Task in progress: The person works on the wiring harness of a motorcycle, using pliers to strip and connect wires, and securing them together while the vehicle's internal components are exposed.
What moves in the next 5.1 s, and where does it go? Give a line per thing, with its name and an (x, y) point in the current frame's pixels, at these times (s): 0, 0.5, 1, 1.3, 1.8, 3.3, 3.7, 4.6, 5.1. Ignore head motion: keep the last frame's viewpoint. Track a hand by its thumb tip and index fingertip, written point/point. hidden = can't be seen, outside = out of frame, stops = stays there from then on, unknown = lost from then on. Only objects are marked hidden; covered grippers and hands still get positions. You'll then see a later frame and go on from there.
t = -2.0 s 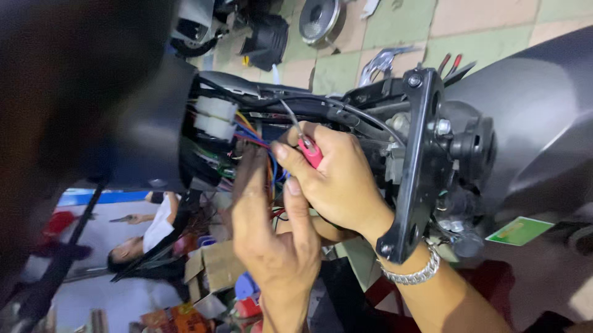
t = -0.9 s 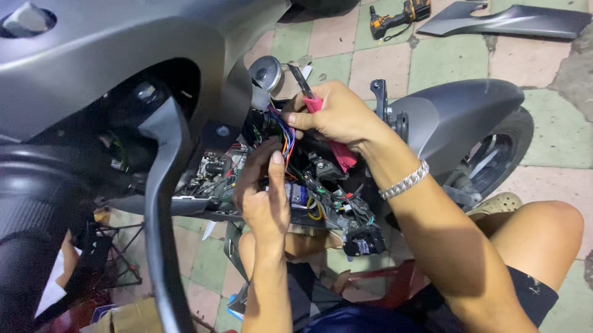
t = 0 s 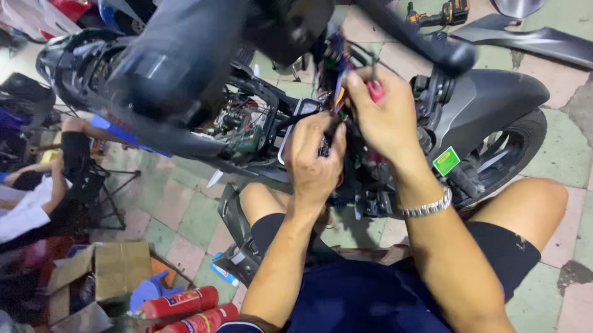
pink utility knife: (375, 93) (321, 200) (300, 189) (323, 179) (330, 123) stops
multicolored wiring harness: (340, 93) (348, 101) stops
left hand: (338, 131)/(331, 126) (310, 236)/(317, 231) (281, 209)/(286, 210) (290, 193)/(294, 195) (317, 211)/(321, 217) (327, 221)/(334, 220) (329, 221)/(336, 221) (314, 152)/(320, 161) (331, 146)/(334, 147)
right hand: (345, 83)/(348, 87) (296, 190)/(293, 199) (282, 178)/(276, 184) (308, 173)/(309, 171) (255, 143)/(259, 140) (228, 136)/(233, 138) (230, 137)/(234, 138) (248, 140)/(252, 140) (398, 108)/(406, 94)

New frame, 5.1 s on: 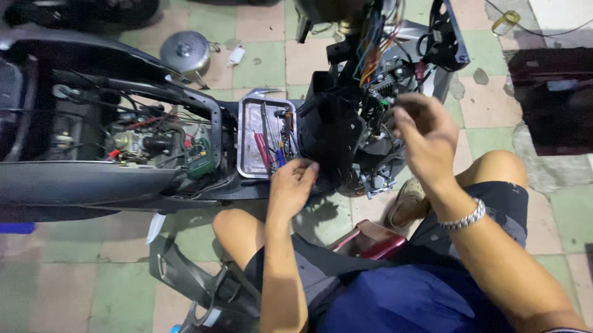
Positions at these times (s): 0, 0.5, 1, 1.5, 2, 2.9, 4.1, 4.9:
multicolored wiring harness: (372, 56) (384, 33) (375, 53) (376, 56) (377, 59) (373, 59) (372, 70) (372, 73)
left hand: (313, 166)/(311, 167) (369, 63)/(355, 45) (349, 69)/(344, 59) (352, 70)/(346, 62) (357, 68)/(350, 65) (369, 91)/(366, 75) (358, 92)/(349, 83) (359, 86)/(352, 80)
right hand: (395, 114)/(396, 102) (386, 49)/(380, 49) (392, 60)/(384, 56) (396, 61)/(385, 60) (400, 63)/(384, 56) (385, 48)/(385, 44) (390, 60)/(387, 46) (386, 72)/(388, 55)

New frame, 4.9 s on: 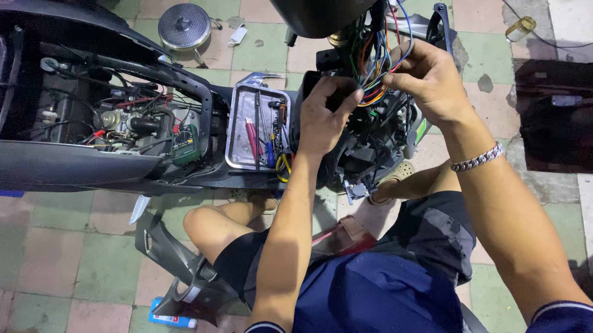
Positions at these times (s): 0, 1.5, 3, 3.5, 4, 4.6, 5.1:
left hand: (359, 92)/(353, 84) (350, 114)/(347, 129) (359, 91)/(354, 76) (332, 79)/(330, 74) (356, 120)/(349, 117) (355, 119)/(351, 116) (361, 111)/(356, 94)
right hand: (388, 80)/(391, 63) (370, 124)/(375, 108) (382, 68)/(384, 59) (386, 71)/(385, 60) (374, 94)/(382, 65) (363, 115)/(363, 119) (366, 113)/(366, 122)

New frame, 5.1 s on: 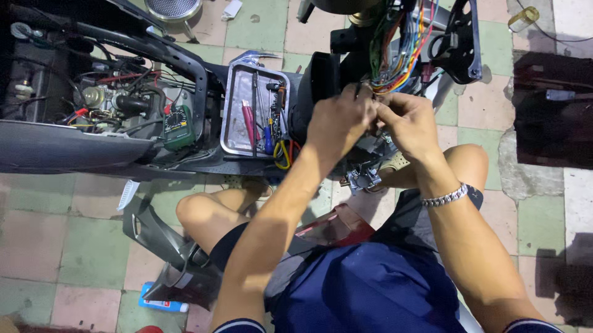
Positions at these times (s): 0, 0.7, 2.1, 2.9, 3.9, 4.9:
multicolored wiring harness: (396, 67) (394, 62) (393, 62) (406, 56) (389, 60) (386, 55)
left hand: (369, 102)/(365, 83) (352, 92)/(350, 87) (345, 108)/(346, 99) outside (395, 51)/(378, 32) (369, 76)/(364, 62)
right hand: (374, 104)/(374, 114) (375, 86)/(381, 83) (385, 90)/(386, 89) (419, 65)/(432, 44) (404, 72)/(403, 54) (387, 68)/(397, 50)

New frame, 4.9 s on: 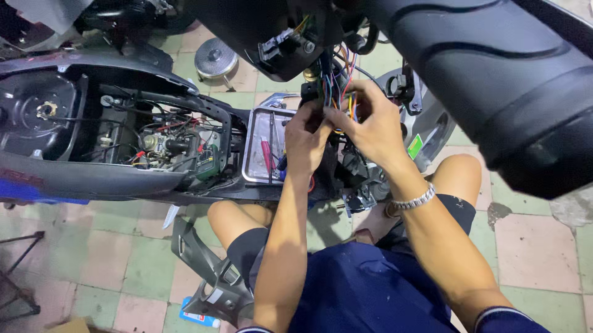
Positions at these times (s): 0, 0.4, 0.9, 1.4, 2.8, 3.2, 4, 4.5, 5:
left hand: (330, 117)/(327, 106) (321, 112)/(325, 105) (321, 107)/(319, 102) (337, 101)/(326, 98) (332, 96)/(335, 100) (334, 113)/(333, 106) (333, 120)/(330, 108) stops
right hand: (337, 111)/(345, 96) (343, 102)/(343, 103) (334, 107)/(335, 101) (337, 110)/(336, 108) (334, 117)/(336, 108) (339, 117)/(341, 103) stops

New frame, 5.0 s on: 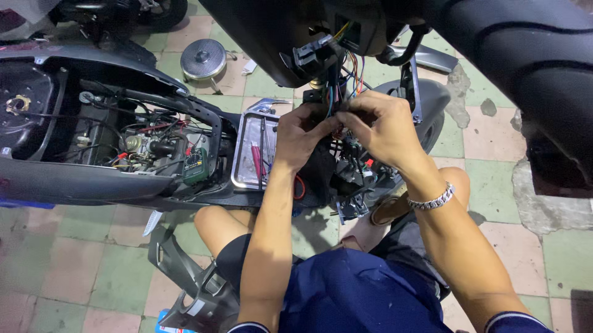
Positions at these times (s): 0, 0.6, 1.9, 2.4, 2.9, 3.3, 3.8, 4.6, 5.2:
multicolored wiring harness: (340, 102) (342, 108) (341, 114) (348, 117) (351, 117) (349, 120) (348, 120) (349, 119) (349, 115)
left hand: (335, 120)/(332, 111) (336, 122)/(334, 113) (317, 116)/(315, 111) (324, 159)/(318, 154) (323, 157)/(325, 157) (321, 159)/(312, 153) (321, 158)/(311, 154) (328, 148)/(323, 150) (308, 123)/(303, 122)
right hand: (345, 117)/(348, 108) (349, 115)/(353, 110) (356, 109)/(362, 107) (351, 144)/(354, 145) (332, 170)/(332, 166) (330, 169)/(337, 160) (330, 160)/(339, 169) (335, 157)/(336, 160) (345, 158)/(352, 159)

